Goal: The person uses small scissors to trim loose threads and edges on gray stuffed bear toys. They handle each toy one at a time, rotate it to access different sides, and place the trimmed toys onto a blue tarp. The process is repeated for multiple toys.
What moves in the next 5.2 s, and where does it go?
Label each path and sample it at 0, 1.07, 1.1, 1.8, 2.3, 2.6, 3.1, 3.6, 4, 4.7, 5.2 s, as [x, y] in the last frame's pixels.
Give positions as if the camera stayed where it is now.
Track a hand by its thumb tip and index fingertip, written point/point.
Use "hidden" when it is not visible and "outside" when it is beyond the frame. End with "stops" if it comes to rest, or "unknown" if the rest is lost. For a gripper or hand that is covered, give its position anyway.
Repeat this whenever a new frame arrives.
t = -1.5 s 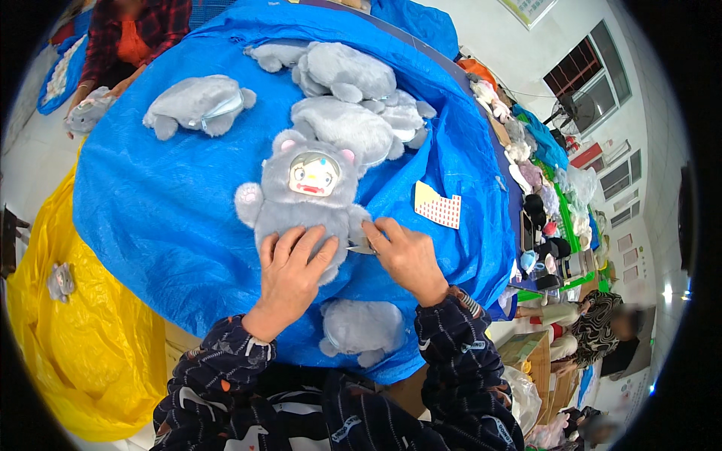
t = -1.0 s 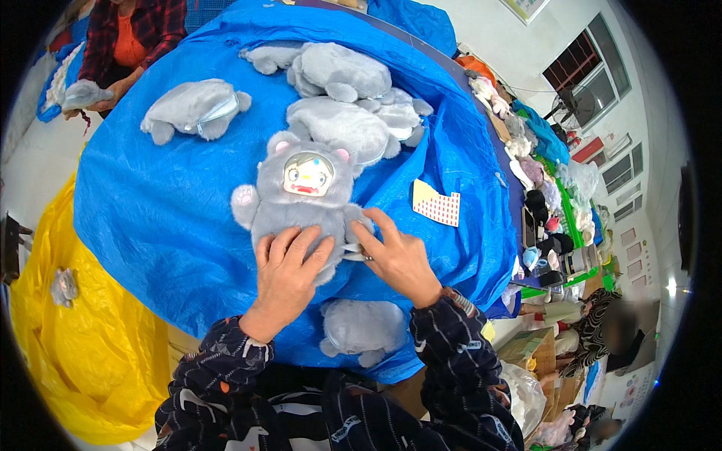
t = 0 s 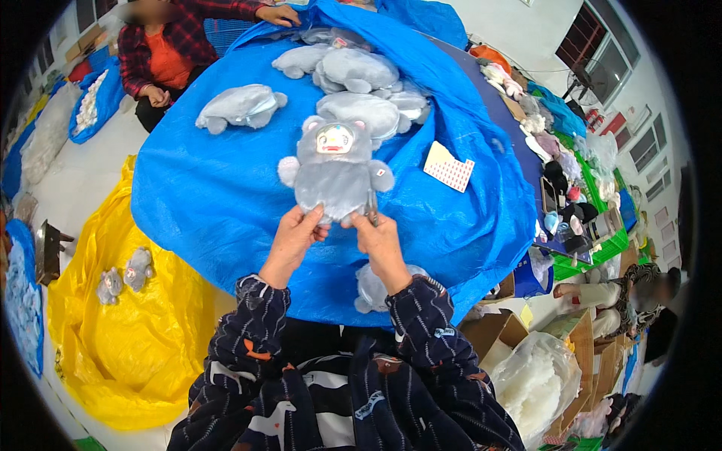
gray plush bear toy: [335, 171] [328, 256] [337, 254] [566, 334] [614, 377] [614, 377] hidden hidden hidden hidden hidden
gray plush bear toy: [378, 288] [378, 288] [378, 288] [391, 289] [389, 287] [428, 307] [386, 281] [358, 270] [361, 283] [381, 305] [386, 304]
small metal thread scissors: [370, 207] [362, 303] [374, 304] [575, 361] [552, 316] [458, 311] [453, 298] [366, 323] [402, 299] [409, 298] [414, 311]
left hand: [318, 208]/[324, 210] [288, 260]/[302, 250] [291, 259]/[304, 249] [337, 298]/[333, 277] [338, 285]/[336, 283] [345, 289]/[348, 288] [342, 295]/[350, 288] [332, 292]/[335, 290] [348, 313]/[344, 306] [362, 340]/[359, 331] [371, 320]/[388, 304]
right hand: [356, 217]/[350, 229] [360, 315]/[353, 298] [370, 316]/[362, 299] [565, 354]/[563, 352] [554, 309]/[548, 305] [456, 309]/[449, 303] [435, 294]/[430, 292] [361, 317]/[363, 302] [383, 294]/[387, 284] [401, 302]/[402, 297] [395, 308]/[402, 302]

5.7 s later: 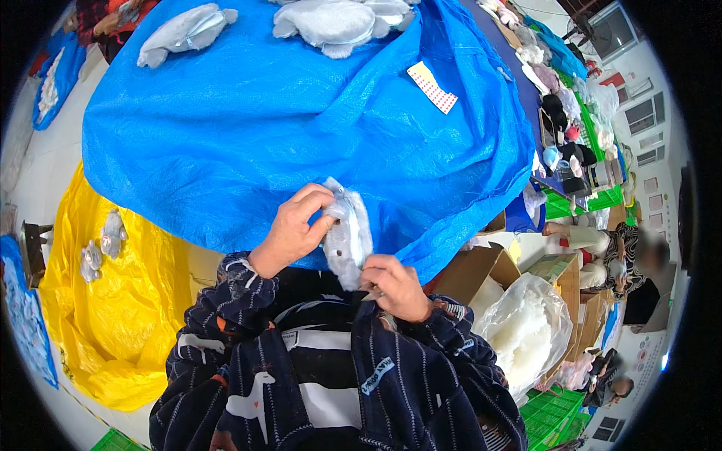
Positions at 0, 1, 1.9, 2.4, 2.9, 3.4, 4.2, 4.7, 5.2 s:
gray plush bear toy: [347, 235] [353, 246] [331, 250] [329, 252] [333, 255] [332, 256] [334, 256] [339, 254] [340, 250]
small metal thread scissors: [373, 292] [399, 212] [397, 207] [371, 240] [345, 254] [344, 258] [343, 253] [353, 276] [330, 307]
left hand: [330, 217]/[334, 205] [336, 252]/[340, 240] [300, 210]/[309, 216] [313, 223]/[324, 226] [322, 225]/[329, 233] [323, 227]/[331, 232] [324, 225]/[334, 228] [323, 227]/[334, 227] [316, 220]/[324, 227]
right hand: [370, 285]/[365, 276] [377, 221]/[377, 214] [378, 209]/[375, 219] [359, 239]/[360, 216] [345, 254]/[339, 242] [349, 257]/[341, 238] [351, 262]/[348, 240] [346, 293]/[344, 264] [331, 314]/[328, 297]

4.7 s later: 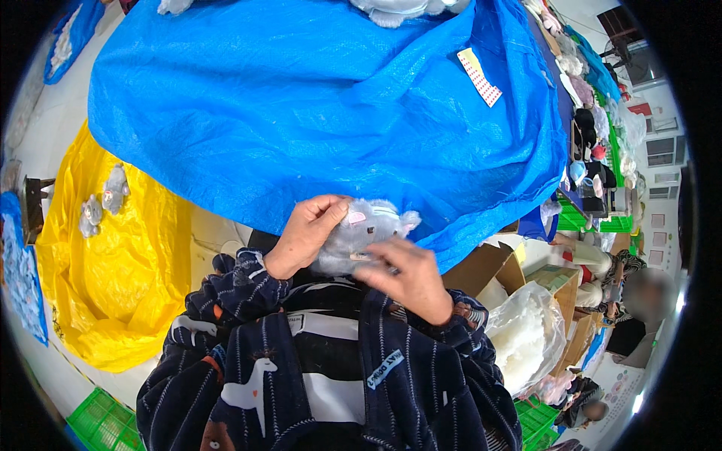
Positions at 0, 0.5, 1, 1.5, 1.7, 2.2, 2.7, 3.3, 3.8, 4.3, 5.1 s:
gray plush bear toy: [359, 236] [360, 231] [354, 234] [353, 235] [354, 234] [350, 235] [358, 233] [360, 220] [346, 235] [345, 232] [324, 193]
small metal thread scissors: [372, 263] [342, 292] [384, 229] [374, 237] [397, 227] [371, 233] [439, 231] [436, 198] [428, 200] [407, 191] [432, 212]
left hand: [345, 204]/[356, 206] [338, 196]/[346, 205] [340, 199]/[348, 206] [343, 201]/[350, 210] [341, 198]/[348, 208] [341, 199]/[348, 209] [330, 195]/[340, 202] [297, 172]/[313, 168] [329, 219]/[334, 217] [328, 228]/[327, 217] [303, 207]/[315, 195]
right hand: [362, 280]/[365, 248] [342, 300]/[341, 281] [384, 235]/[396, 216] [380, 239]/[378, 223] [395, 213]/[398, 208] [374, 232]/[376, 219] [418, 222]/[426, 221] [409, 201]/[405, 204] [412, 201]/[422, 184] [403, 202]/[409, 184] [416, 211]/[401, 212]

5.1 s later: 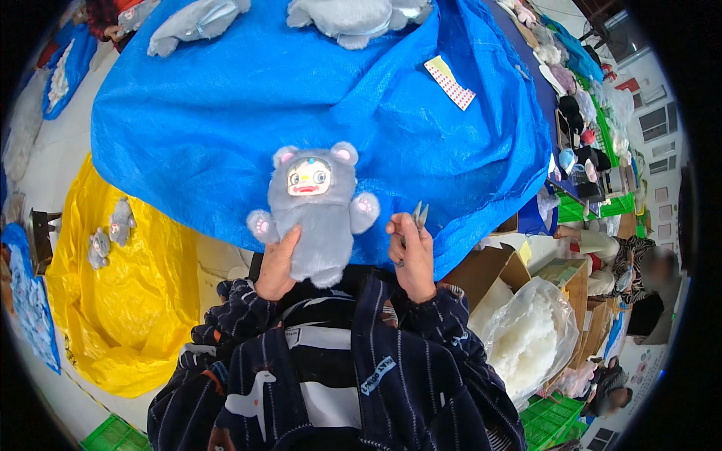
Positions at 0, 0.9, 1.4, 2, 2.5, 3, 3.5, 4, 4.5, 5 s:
gray plush bear toy: [314, 212] [320, 198] [302, 183] [206, 195] [105, 281] stops
gray plush bear toy: [342, 16] [342, 16] [342, 16] [342, 16] [337, 11] [280, 75] [314, 252] [346, 258] [356, 246] [354, 267]
small metal thread scissors: [419, 220] [369, 252] [325, 267] [333, 219] [356, 40] [368, 103] [379, 222] [361, 275] [345, 271] [380, 230]
left hand: [296, 227]/[307, 216] [300, 231]/[307, 227] [293, 226]/[288, 201] [180, 254]/[172, 229] [204, 210]/[210, 206] [262, 200]/[227, 166] [300, 261]/[295, 235] [334, 275]/[333, 247] [345, 269]/[343, 244] [338, 285]/[338, 268]
right hand: [403, 220]/[389, 223] [354, 252]/[356, 248] [328, 263]/[318, 248] [321, 221]/[316, 208] [354, 47]/[369, 41] [328, 114]/[332, 113] [354, 231]/[359, 211] [361, 264]/[350, 243] [356, 270]/[350, 254] [374, 237]/[372, 241]

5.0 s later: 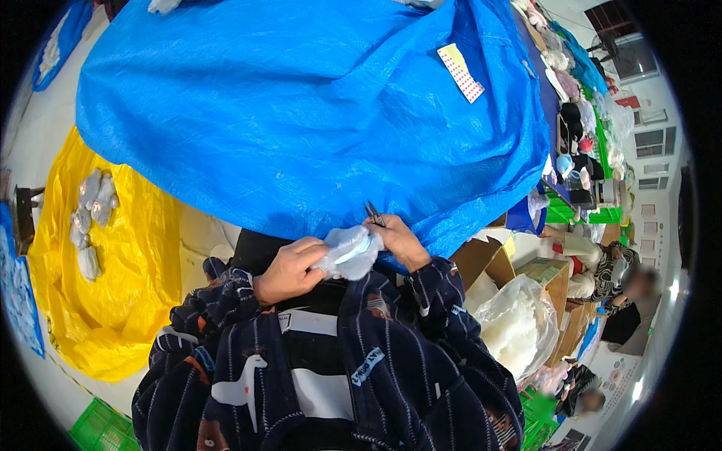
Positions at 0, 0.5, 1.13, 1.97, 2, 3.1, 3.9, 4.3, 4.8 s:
gray plush bear toy: [347, 253] [332, 235] [318, 226] [318, 213] [315, 211] [309, 229] [313, 238] [314, 242] [310, 252]
small metal thread scissors: [375, 215] [325, 234] [376, 189] [374, 212] [375, 213] [316, 216] [317, 221] [317, 232] [316, 237]
left hand: [330, 270]/[331, 252] [326, 243]/[323, 225] [296, 199]/[306, 191] [291, 220]/[294, 204] [290, 221]/[294, 204] [295, 224]/[308, 218] [311, 237]/[321, 229] [316, 244]/[323, 242] [317, 250]/[324, 246]
right hand: [368, 222]/[365, 225] [333, 236]/[330, 221] [353, 194]/[354, 200] [361, 217]/[361, 211] [363, 216]/[363, 210] [321, 226]/[324, 201] [327, 233]/[323, 207] [330, 240]/[320, 215] [331, 245]/[322, 215]

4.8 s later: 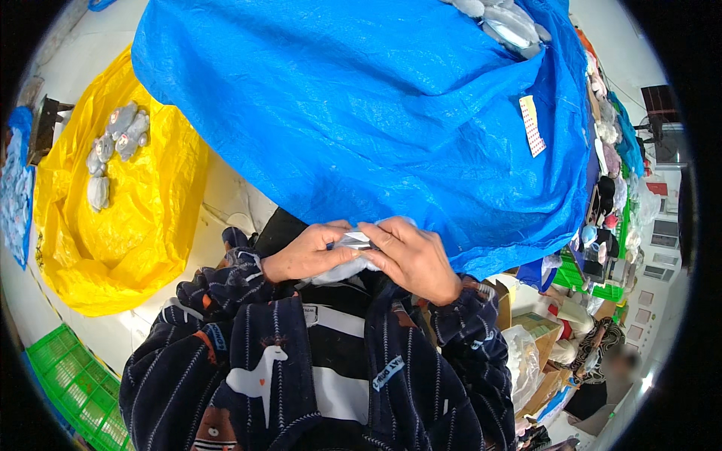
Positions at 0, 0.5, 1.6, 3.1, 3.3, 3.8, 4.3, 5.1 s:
gray plush bear toy: [350, 255] [357, 244] [354, 229] [346, 222] [349, 214] [353, 210] [351, 214] [343, 183]
small metal thread scissors: [361, 241] [381, 233] [435, 222] [420, 203] [471, 212] [407, 229] [418, 206] [430, 223]
left hand: [354, 253]/[360, 251] [351, 249]/[357, 244] [332, 222]/[344, 217] [304, 206]/[314, 196] [300, 194]/[317, 188] [307, 194]/[323, 186] [321, 217]/[325, 198] [309, 195]/[327, 184]
right hand: [373, 253]/[374, 222] [363, 225]/[371, 220] [407, 213]/[406, 213] [412, 196]/[418, 196] [464, 204]/[465, 202] [387, 233]/[390, 233] [414, 218]/[424, 200] [413, 227]/[406, 223]

